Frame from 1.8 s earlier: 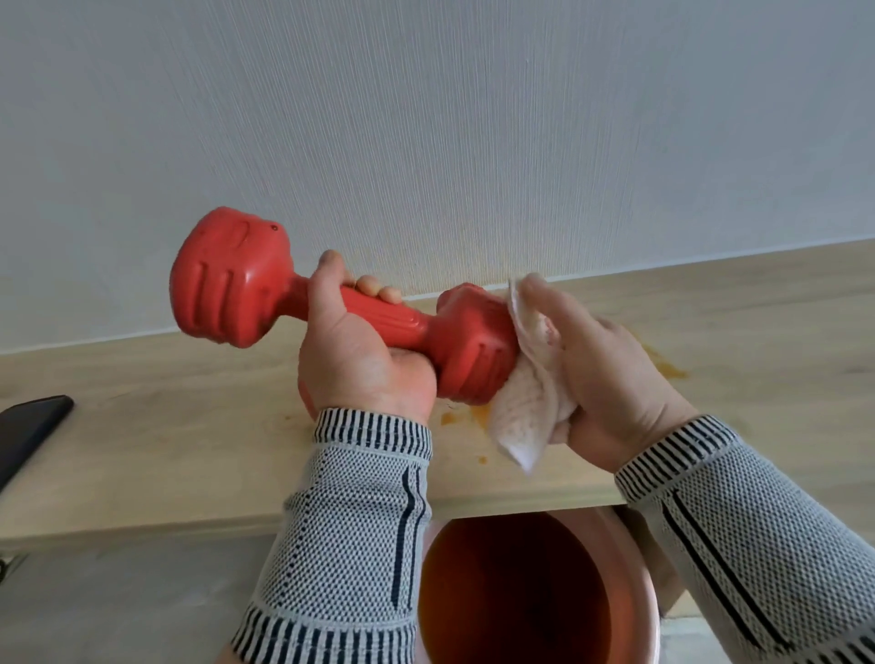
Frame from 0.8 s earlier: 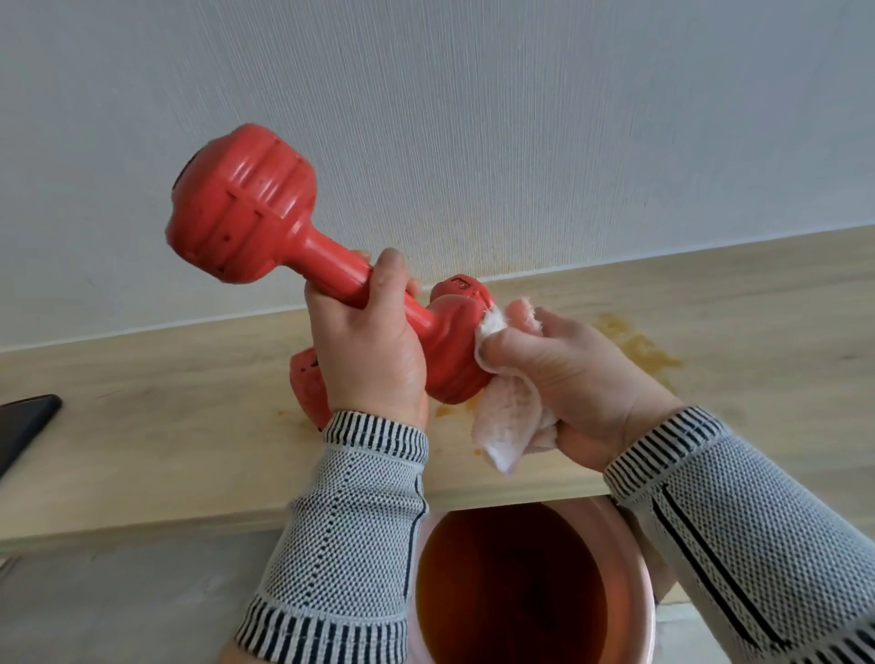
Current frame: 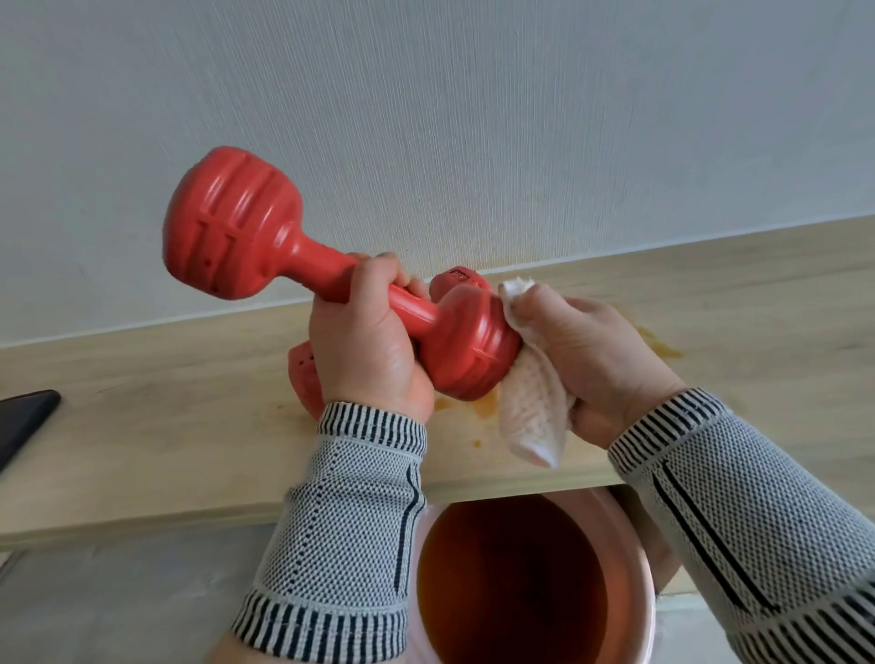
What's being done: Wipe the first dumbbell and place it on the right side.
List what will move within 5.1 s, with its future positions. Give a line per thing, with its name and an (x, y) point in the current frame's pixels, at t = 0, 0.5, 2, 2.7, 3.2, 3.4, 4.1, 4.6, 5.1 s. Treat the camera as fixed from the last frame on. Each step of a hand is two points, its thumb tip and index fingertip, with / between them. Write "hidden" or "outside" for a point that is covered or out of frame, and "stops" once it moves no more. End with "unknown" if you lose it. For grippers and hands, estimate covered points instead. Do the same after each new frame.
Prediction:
red dumbbell: (353, 282) (351, 288) (347, 274) (354, 283) (347, 294) (372, 284) (355, 280) (348, 279) (363, 275)
white and pink cleaning cloth: (530, 375) (525, 375) (501, 375) (515, 376) (517, 369) (543, 361) (520, 365) (512, 367) (520, 376)
left hand: (398, 260)/(388, 273) (393, 262)/(384, 276) (386, 252)/(371, 256) (398, 263)/(386, 273) (387, 267)/(381, 282) (407, 259)/(399, 262) (374, 251)/(373, 257) (367, 244)/(374, 257) (396, 248)/(391, 259)
right hand: (494, 300)/(487, 321) (489, 304)/(484, 315) (465, 336)/(489, 320) (478, 315)/(494, 317) (484, 309)/(480, 305) (510, 282)/(494, 318) (491, 328)/(487, 316) (479, 321)/(482, 314) (491, 320)/(487, 326)

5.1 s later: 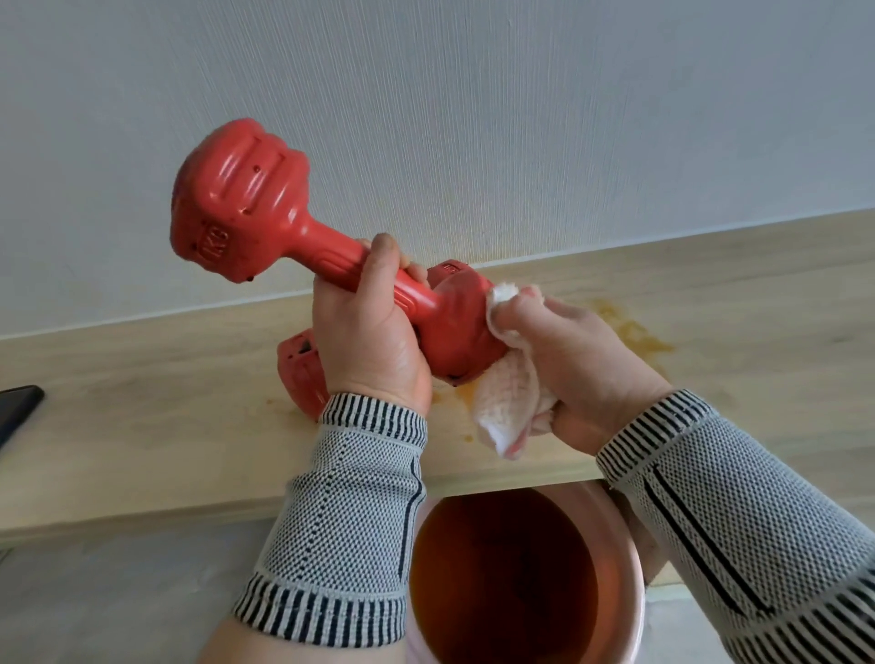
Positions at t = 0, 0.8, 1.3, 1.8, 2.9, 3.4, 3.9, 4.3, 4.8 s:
red dumbbell: (353, 267) (356, 269) (348, 276) (351, 273) (334, 279) (347, 280) (358, 273) (350, 275) (362, 271)
white and pink cleaning cloth: (513, 370) (514, 370) (519, 365) (513, 372) (493, 368) (511, 369) (517, 364) (504, 366) (519, 366)
left hand: (387, 240)/(382, 251) (389, 243)/(385, 256) (375, 242)/(376, 258) (384, 247)/(382, 260) (358, 247)/(369, 255) (369, 247)/(382, 262) (383, 247)/(389, 259) (378, 248)/(386, 260) (393, 246)/(398, 259)
right hand: (483, 313)/(480, 319) (489, 291)/(479, 313) (489, 290)/(473, 304) (480, 304)/(491, 317) (454, 331)/(471, 310) (459, 329)/(471, 320) (488, 291)/(484, 324) (461, 298)/(477, 335) (469, 280)/(479, 327)

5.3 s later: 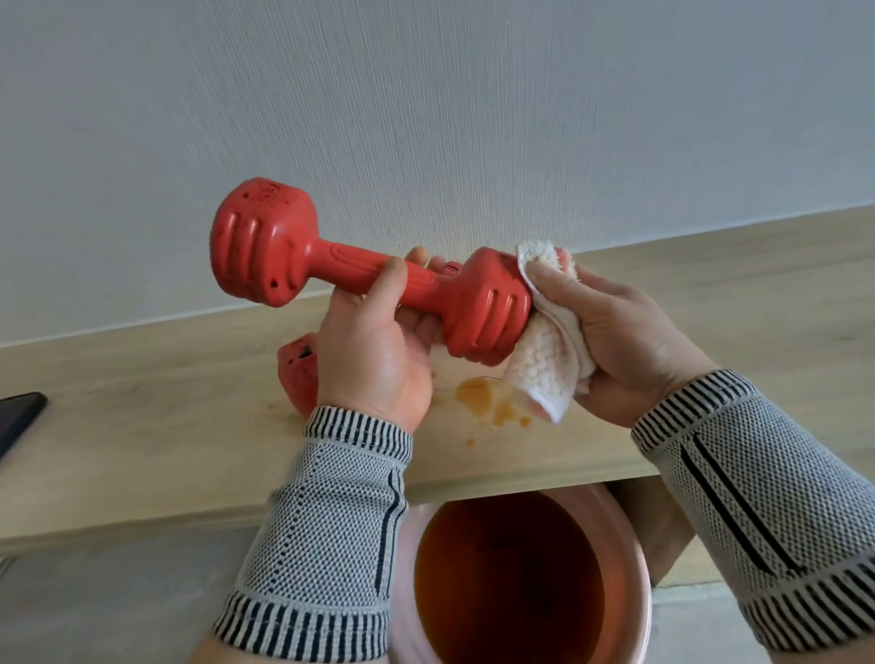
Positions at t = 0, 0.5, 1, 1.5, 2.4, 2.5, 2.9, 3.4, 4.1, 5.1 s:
red dumbbell: (373, 275) (347, 284) (342, 295) (342, 290) (329, 283) (328, 286) (336, 285) (350, 279) (374, 272) (333, 280)
white and pink cleaning cloth: (548, 335) (516, 365) (498, 385) (497, 368) (491, 353) (497, 359) (499, 361) (500, 369) (542, 361) (493, 366)
left hand: (404, 261)/(402, 255) (377, 260)/(378, 259) (368, 268)/(372, 272) (369, 260)/(378, 269) (358, 253)/(359, 258) (357, 256)/(361, 263) (366, 258)/(369, 263) (379, 256)/(377, 260) (408, 249)/(392, 253) (360, 248)/(361, 259)
right hand: (527, 266)/(500, 279) (490, 291)/(481, 311) (468, 320)/(487, 330) (464, 326)/(498, 317) (456, 337)/(497, 306) (470, 325)/(485, 302) (468, 324)/(482, 301) (473, 315)/(494, 307) (508, 280)/(491, 335) (470, 327)/(486, 316)

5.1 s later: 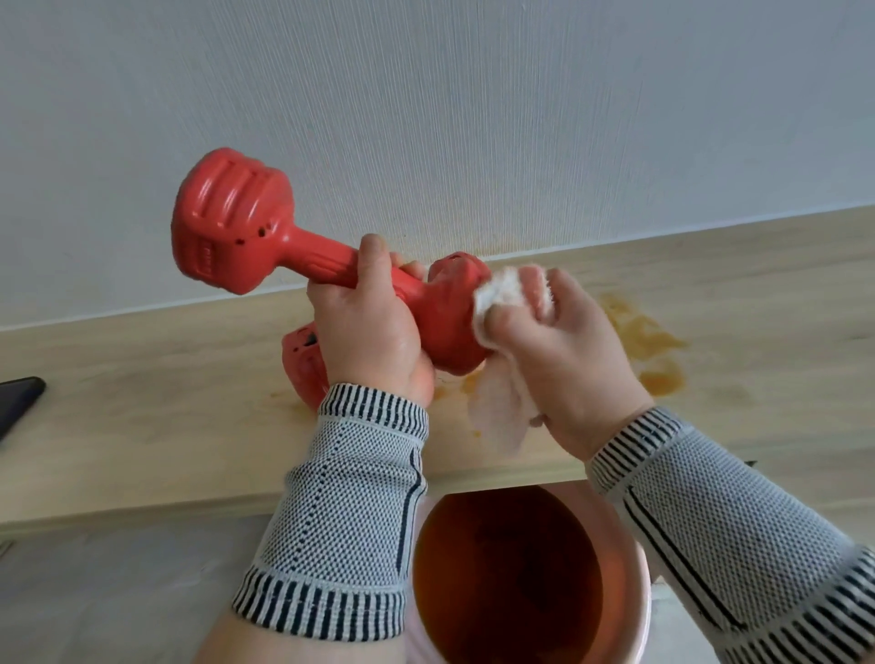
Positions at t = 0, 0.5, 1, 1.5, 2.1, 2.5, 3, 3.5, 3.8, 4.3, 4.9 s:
red dumbbell: (342, 266) (349, 272) (405, 256) (359, 268) (352, 277) (360, 288) (381, 294) (384, 275) (410, 275) (383, 279) (406, 259)
white and pink cleaning cloth: (505, 356) (512, 356) (560, 364) (508, 341) (503, 343) (530, 324) (471, 296) (476, 323) (550, 306) (473, 301) (566, 265)
left hand: (370, 233)/(371, 244) (375, 242)/(388, 254) (440, 238)/(434, 247) (405, 259)/(408, 254) (394, 259)/(411, 274) (403, 262)/(408, 259) (425, 260)/(450, 264) (423, 248)/(432, 262) (443, 238)/(447, 260) (422, 250)/(443, 258) (398, 215)/(414, 216)
right hand: (483, 315)/(498, 305) (491, 307)/(500, 304) (520, 278)/(500, 333) (486, 271)/(501, 284) (463, 292)/(506, 287) (490, 297)/(525, 283) (479, 295)/(460, 272) (493, 347)/(444, 323) (526, 255)/(499, 293) (485, 279)/(458, 289) (578, 233)/(546, 217)

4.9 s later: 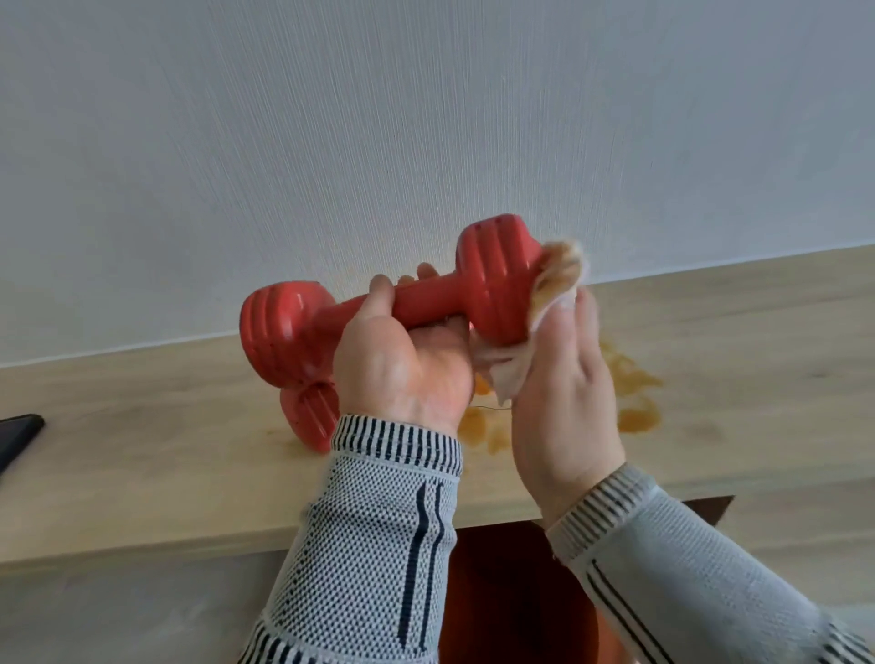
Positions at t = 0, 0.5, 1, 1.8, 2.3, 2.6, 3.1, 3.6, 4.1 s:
red dumbbell: (396, 307) (439, 304) (417, 281) (527, 269) (520, 290) (433, 258) (393, 323) (398, 327) (425, 330)
white and pink cleaning cloth: (540, 315) (538, 299) (587, 318) (688, 317) (663, 267) (683, 231) (576, 322) (488, 382) (507, 376)
left hand: (390, 267)/(404, 268) (454, 271)/(469, 288) (422, 235)/(430, 241) (513, 251)/(533, 265) (520, 327)/(509, 332) (473, 253)/(479, 271) (438, 256)/(420, 304) (447, 267)/(449, 334) (479, 283)/(470, 340)
right hand: (547, 289)/(523, 270) (541, 289)/(513, 319) (604, 240)/(503, 274) (722, 191)/(589, 211) (627, 200)/(544, 232) (785, 122)/(618, 232) (580, 266)/(573, 277) (489, 394)/(485, 390) (486, 363)/(486, 366)

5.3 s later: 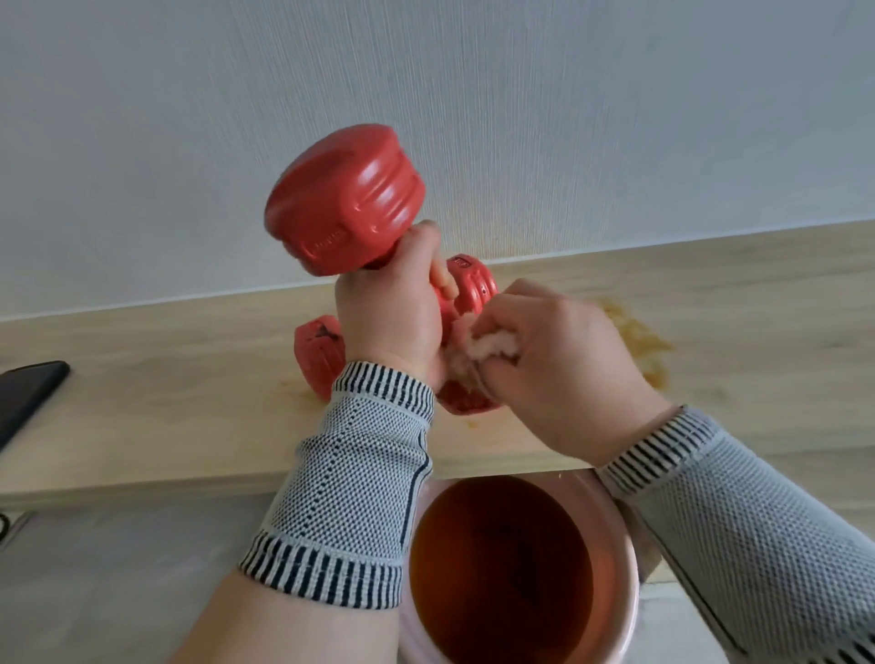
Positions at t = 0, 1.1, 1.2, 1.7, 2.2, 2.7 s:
red dumbbell: (396, 281) (464, 261) (477, 260) (440, 276) (404, 281) (373, 266)
white and pink cleaning cloth: (476, 352) (513, 324) (520, 319) (510, 315) (467, 352) (577, 315)
left hand: (442, 232)/(440, 282) (513, 225)/(497, 231) (531, 233)/(505, 239) (468, 250)/(473, 242) (429, 227)/(417, 242) (367, 215)/(379, 220)
right hand: (480, 348)/(474, 347) (471, 339)/(514, 329) (475, 338)/(519, 331) (487, 314)/(498, 343) (456, 370)/(455, 370) (571, 270)/(559, 314)

